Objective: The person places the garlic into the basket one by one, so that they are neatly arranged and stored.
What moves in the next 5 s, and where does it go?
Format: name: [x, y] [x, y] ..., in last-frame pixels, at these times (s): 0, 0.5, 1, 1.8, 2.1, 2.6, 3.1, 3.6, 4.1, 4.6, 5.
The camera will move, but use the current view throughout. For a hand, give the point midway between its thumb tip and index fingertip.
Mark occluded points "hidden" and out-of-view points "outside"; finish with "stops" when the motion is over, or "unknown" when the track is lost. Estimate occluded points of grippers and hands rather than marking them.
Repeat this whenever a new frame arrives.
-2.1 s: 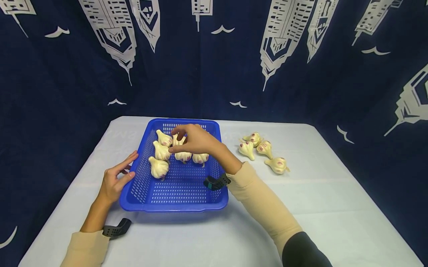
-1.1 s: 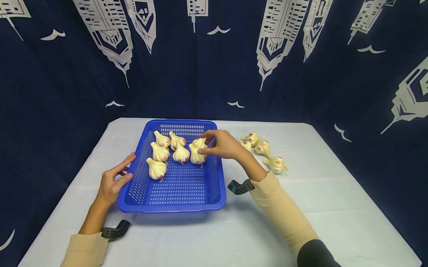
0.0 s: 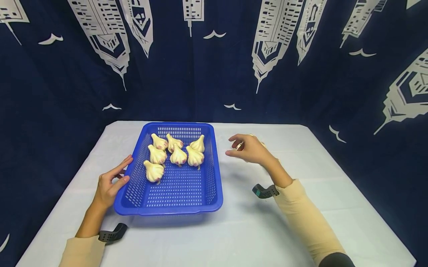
white garlic bulb: [272, 166] [272, 166] [272, 166] [273, 166] [274, 165] [275, 165] [275, 166] [271, 159] [265, 157] [259, 156] [254, 154]
right hand: [232, 148] [251, 150] [265, 154] [275, 161] [277, 163] [278, 165] [278, 166] [274, 160] [268, 155] [261, 155] [257, 153]

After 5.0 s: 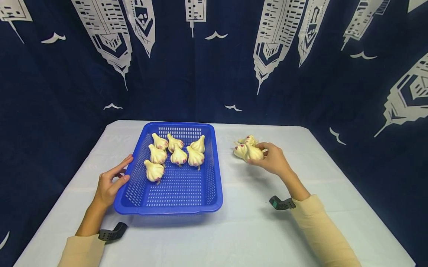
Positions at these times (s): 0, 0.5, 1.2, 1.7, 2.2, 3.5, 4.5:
white garlic bulb: [254, 154] [249, 152] [240, 151] [234, 147] [221, 143] [169, 144] [169, 167]
right hand: [257, 154] [251, 152] [243, 151] [236, 147] [224, 144] [173, 145] [173, 167]

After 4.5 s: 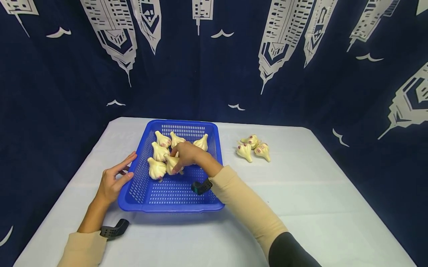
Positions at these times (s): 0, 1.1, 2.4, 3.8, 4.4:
right hand: [177, 165] [179, 166] [203, 149] [245, 141] [262, 142]

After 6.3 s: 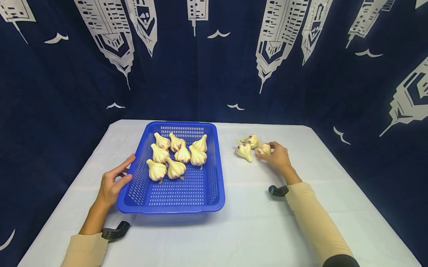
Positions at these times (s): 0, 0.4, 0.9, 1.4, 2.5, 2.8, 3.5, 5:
white garlic bulb: [263, 151] [264, 147] [260, 145] [255, 143] [240, 139] [235, 138] [220, 140] [193, 167]
right hand: [268, 149] [268, 145] [262, 144] [258, 142] [242, 138] [237, 136] [222, 140] [196, 168]

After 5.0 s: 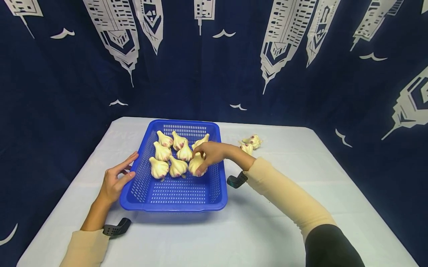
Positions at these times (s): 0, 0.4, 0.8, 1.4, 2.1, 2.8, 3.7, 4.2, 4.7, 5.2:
right hand: [199, 167] [199, 168] [198, 166] [196, 166] [199, 171] [198, 172] [199, 165] [212, 148] [230, 137] [246, 130]

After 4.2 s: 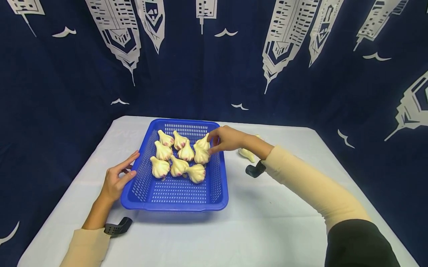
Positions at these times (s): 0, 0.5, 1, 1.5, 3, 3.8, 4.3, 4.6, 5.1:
white garlic bulb: [246, 154] [246, 154] [246, 154] [246, 154] [246, 151] [245, 151] [247, 148] [248, 145] [246, 143]
right hand: [213, 148] [231, 136] [247, 130] [254, 135] [251, 148] [249, 149] [248, 147] [248, 144] [248, 141]

